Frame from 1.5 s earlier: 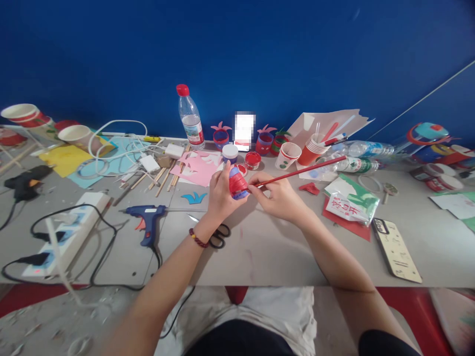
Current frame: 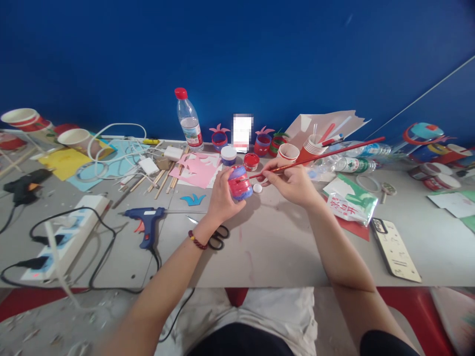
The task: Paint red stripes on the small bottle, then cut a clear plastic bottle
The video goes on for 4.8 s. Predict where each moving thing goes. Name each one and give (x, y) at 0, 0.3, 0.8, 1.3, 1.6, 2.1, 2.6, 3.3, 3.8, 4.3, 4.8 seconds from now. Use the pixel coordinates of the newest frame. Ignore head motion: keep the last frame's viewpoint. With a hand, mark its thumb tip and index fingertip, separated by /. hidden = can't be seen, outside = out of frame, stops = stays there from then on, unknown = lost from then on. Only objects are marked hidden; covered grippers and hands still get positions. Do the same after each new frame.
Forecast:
long red paintbrush: (312, 158) (311, 158) (315, 155) (307, 156) (311, 153) (313, 151) (309, 153) (311, 151) (323, 148) (326, 162) (327, 168)
right hand: (263, 171)/(262, 176) (263, 172)/(263, 176) (269, 166)/(271, 171) (260, 168)/(262, 176) (265, 165)/(267, 174) (273, 162)/(274, 169) (271, 164)/(272, 169) (275, 161)/(278, 166) (280, 158)/(284, 164) (271, 171)/(268, 175) (268, 177)/(264, 182)

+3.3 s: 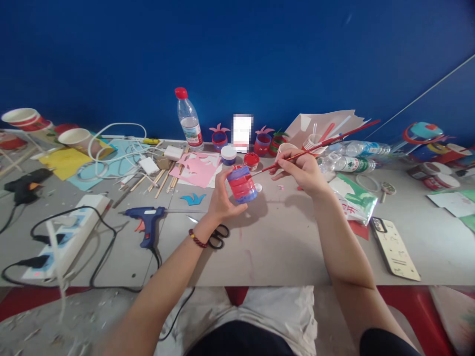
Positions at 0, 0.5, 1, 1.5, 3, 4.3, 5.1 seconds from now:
long red paintbrush: (310, 150) (322, 147) (325, 161) (326, 167) (327, 169) (325, 170) (332, 158)
right hand: (274, 160)/(277, 165) (280, 157)/(283, 163) (271, 170)/(268, 174) (268, 176)/(264, 181) (269, 176)/(266, 180) (268, 178)/(264, 182) (278, 169)/(275, 176)

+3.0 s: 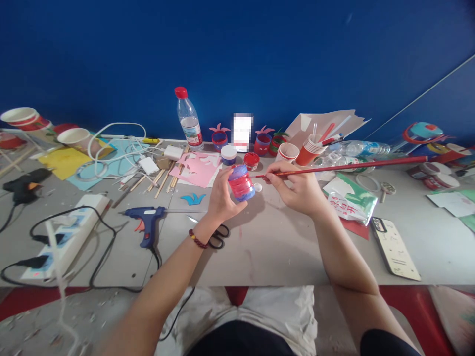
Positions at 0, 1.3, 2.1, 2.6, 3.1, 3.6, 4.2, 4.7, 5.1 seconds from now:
long red paintbrush: (328, 169) (326, 170) (333, 157) (324, 176) (325, 165) (323, 161) (316, 158) (305, 163) (313, 160)
right hand: (270, 176)/(266, 180) (268, 178)/(265, 182) (279, 168)/(276, 176) (265, 181)/(262, 186) (268, 178)/(265, 184) (271, 175)/(269, 181) (270, 173)/(268, 183) (260, 181)/(259, 186) (267, 175)/(268, 184)

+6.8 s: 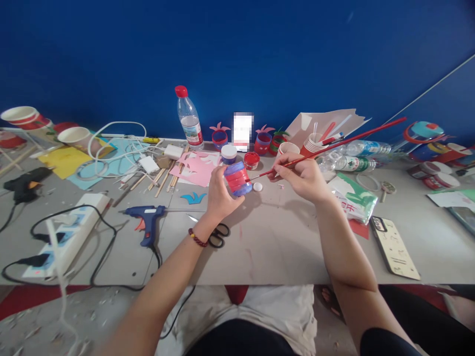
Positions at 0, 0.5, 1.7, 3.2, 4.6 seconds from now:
long red paintbrush: (321, 151) (325, 151) (323, 151) (316, 168) (312, 173)
right hand: (274, 167)/(274, 174) (277, 165)/(275, 173) (274, 162)/(274, 168) (265, 173)/(261, 178) (263, 173)/(260, 177)

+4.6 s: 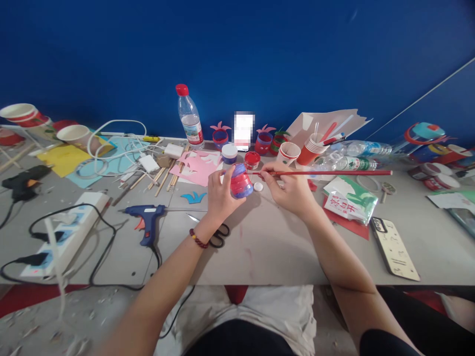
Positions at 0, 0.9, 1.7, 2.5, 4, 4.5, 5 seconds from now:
long red paintbrush: (315, 173) (318, 167) (314, 158) (325, 158) (318, 163) (312, 176) (314, 168)
right hand: (265, 172)/(262, 177) (264, 174)/(261, 179) (264, 171)/(266, 181) (273, 169)/(272, 176) (270, 171)/(266, 177) (260, 181)/(256, 186) (262, 179)/(259, 185)

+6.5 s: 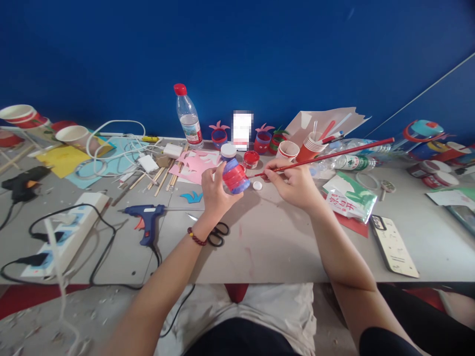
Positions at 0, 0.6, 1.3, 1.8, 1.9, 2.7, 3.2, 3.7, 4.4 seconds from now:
long red paintbrush: (315, 160) (310, 166) (322, 158) (315, 171) (314, 171) (319, 159) (315, 162) (321, 157) (321, 178)
right hand: (267, 171)/(264, 178) (260, 178)/(257, 184) (273, 168)/(270, 175) (262, 181)/(258, 186) (261, 182)/(256, 190) (270, 169)/(268, 178) (262, 176)/(259, 180) (267, 171)/(266, 180) (263, 178)/(258, 180)

